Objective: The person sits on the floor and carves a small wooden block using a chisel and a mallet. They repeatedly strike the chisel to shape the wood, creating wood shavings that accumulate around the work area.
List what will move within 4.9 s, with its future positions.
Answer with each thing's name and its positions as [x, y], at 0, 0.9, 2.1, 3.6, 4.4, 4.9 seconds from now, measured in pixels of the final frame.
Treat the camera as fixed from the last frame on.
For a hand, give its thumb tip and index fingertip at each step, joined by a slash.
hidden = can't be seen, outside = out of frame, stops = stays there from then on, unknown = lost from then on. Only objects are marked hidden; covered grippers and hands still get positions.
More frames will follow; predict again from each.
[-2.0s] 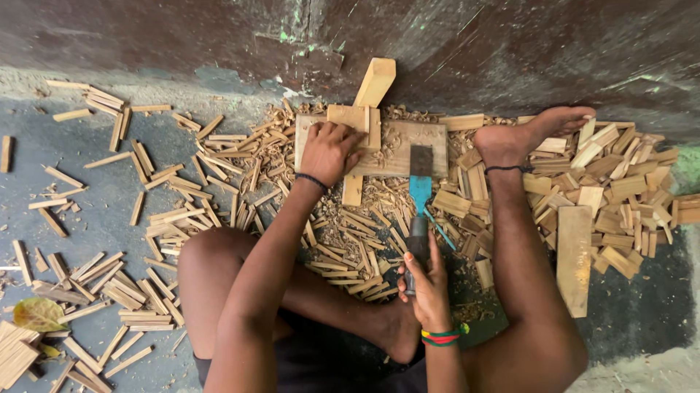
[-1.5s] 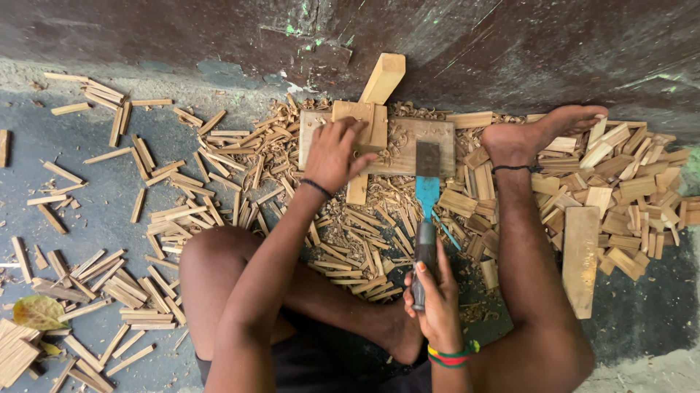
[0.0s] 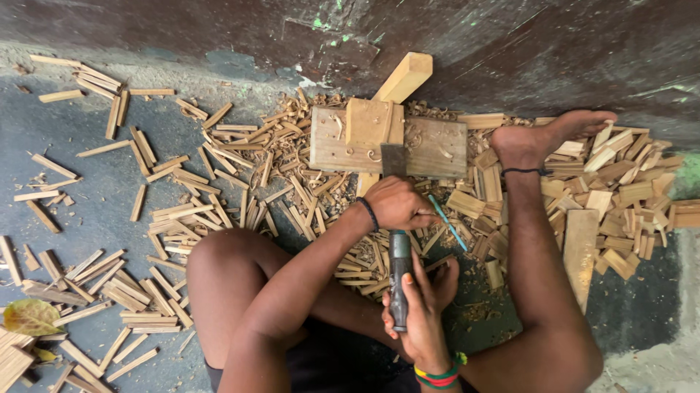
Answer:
chisel with blue blade and dark handle: [399, 234] [405, 181] [407, 225] [439, 198] [424, 215] [433, 228]
thin carved wooden strip: [388, 122] [388, 122] [388, 122] [388, 122] [391, 116] [401, 116]
left hand: [435, 221]/[426, 216] [429, 179]/[427, 175] [445, 209]/[424, 204] [416, 162]/[413, 153] [388, 141]/[379, 122] [416, 166]/[403, 126]
right hand: [410, 277]/[411, 250] [398, 223]/[409, 197] [418, 266]/[422, 239] [434, 238]/[443, 214] [422, 258]/[412, 257] [429, 274]/[444, 247]

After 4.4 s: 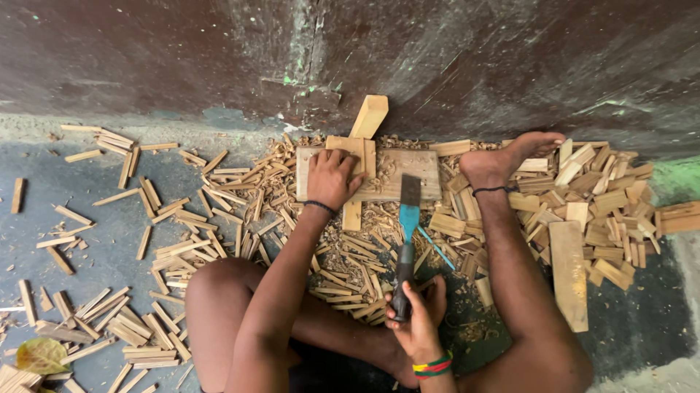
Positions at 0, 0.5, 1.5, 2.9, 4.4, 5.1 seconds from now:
chisel with blue blade and dark handle: [407, 243] [412, 254] [394, 251] [413, 240] [396, 249] [437, 257]
left hand: [365, 177]/[356, 161] [389, 196]/[374, 163] [429, 236]/[411, 236] [448, 225]/[430, 221] [430, 231]/[418, 231] [351, 174]/[341, 148]
right hand: [407, 284]/[399, 285] [410, 298]/[426, 272] [414, 290]/[410, 268] [429, 281]/[428, 255] [415, 287]/[412, 264] [444, 296]/[448, 274]

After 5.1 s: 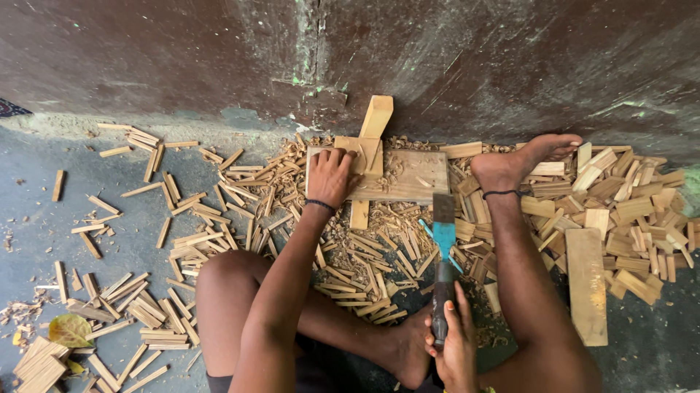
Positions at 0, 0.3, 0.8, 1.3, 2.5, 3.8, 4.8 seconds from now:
chisel with blue blade and dark handle: [444, 263] [438, 264] [437, 267] [439, 266] [434, 253] [393, 250] [457, 241]
left hand: [361, 178]/[352, 152] [369, 177]/[356, 150] [381, 157]/[365, 155] [374, 157]/[362, 171] [388, 155]/[362, 149] [423, 236]/[405, 234] [374, 188]/[369, 170]
right hand: [449, 303]/[455, 282] [442, 304]/[449, 281] [441, 308]/[447, 286] [443, 309]/[449, 287] [431, 300]/[444, 275] [405, 290]/[407, 267] [457, 277]/[461, 257]

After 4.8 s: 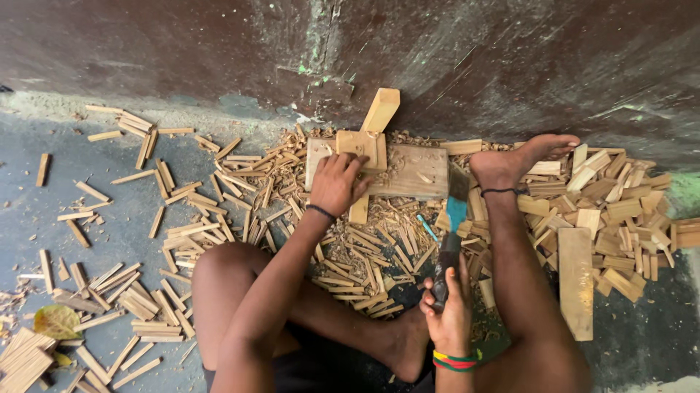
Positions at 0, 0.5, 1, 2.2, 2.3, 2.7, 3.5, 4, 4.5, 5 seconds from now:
chisel with blue blade and dark handle: [452, 234] [435, 235] [428, 236] [382, 238] [383, 236] [381, 226] [482, 208] [459, 234] [470, 201] [491, 150]
left hand: [370, 180]/[364, 161] [369, 178]/[369, 157] [369, 174]/[358, 150] [407, 220]/[401, 217] [406, 219]/[399, 215] [409, 209]/[396, 208] [369, 178]/[362, 160] [362, 154]/[355, 153] outside outside
right hand: [452, 269]/[456, 249] [430, 278]/[443, 253] [428, 283]/[438, 256] [390, 284]/[398, 257] [389, 282]/[397, 256] [383, 272]/[394, 246] [476, 255]/[483, 230] [459, 280]/[467, 252] [470, 217]/[456, 223] [436, 195]/[422, 202]

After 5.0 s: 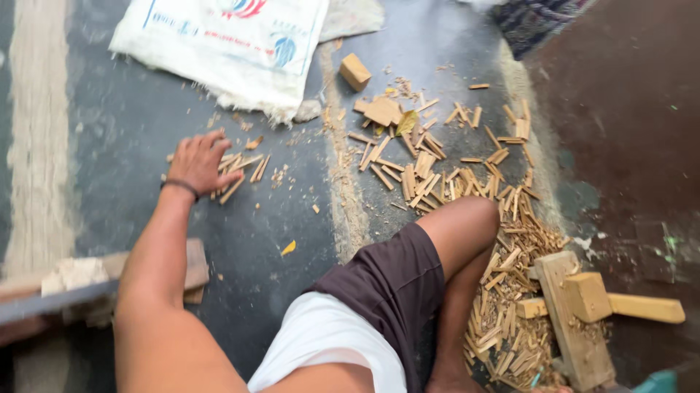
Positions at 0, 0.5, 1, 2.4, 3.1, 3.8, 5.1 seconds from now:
chisel with blue blade and dark handle: [656, 383] hidden hidden outside outside outside outside
left hand: [240, 177]/[227, 147] [340, 175]/[344, 156] [389, 192]/[392, 160] [468, 127]/[471, 118] [444, 143]/[441, 134] [439, 135]/[437, 129] [445, 142]/[446, 137]
right hand: [570, 347]/[553, 336] outside outside outside outside outside outside

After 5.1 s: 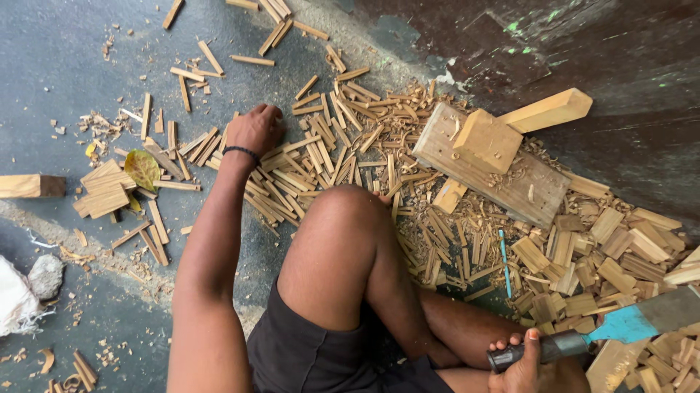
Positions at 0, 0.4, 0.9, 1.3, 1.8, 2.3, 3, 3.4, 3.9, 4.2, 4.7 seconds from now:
chisel with blue blade and dark handle: [591, 337] [577, 337] [571, 345] [573, 351] [563, 346] [542, 338] [559, 343] [552, 325] [541, 333] [637, 385] [551, 334]
small wooden stick: [306, 87] [309, 88] [387, 91] [517, 154] [461, 177] hidden hidden [523, 138] [521, 207] hidden hidden
left hand: [283, 126]/[278, 118] [310, 109]/[309, 106] [371, 124]/[376, 109] [501, 181]/[508, 166] [452, 201]/[449, 190] [472, 190]/[473, 186] [523, 158]/[525, 157] [505, 152]/[508, 155] [512, 207]/[525, 202] [489, 254]/[493, 249] [461, 265]/[462, 258]
right hand: [532, 332]/[534, 334] [522, 332]/[524, 336] [519, 337]/[521, 337] [533, 353]/[524, 345] [525, 353]/[517, 345] [506, 345]/[500, 335] [522, 343]/[513, 335] [517, 333]/[510, 327] [510, 343]/[497, 346] outside/[571, 382] [512, 351]/[505, 349]

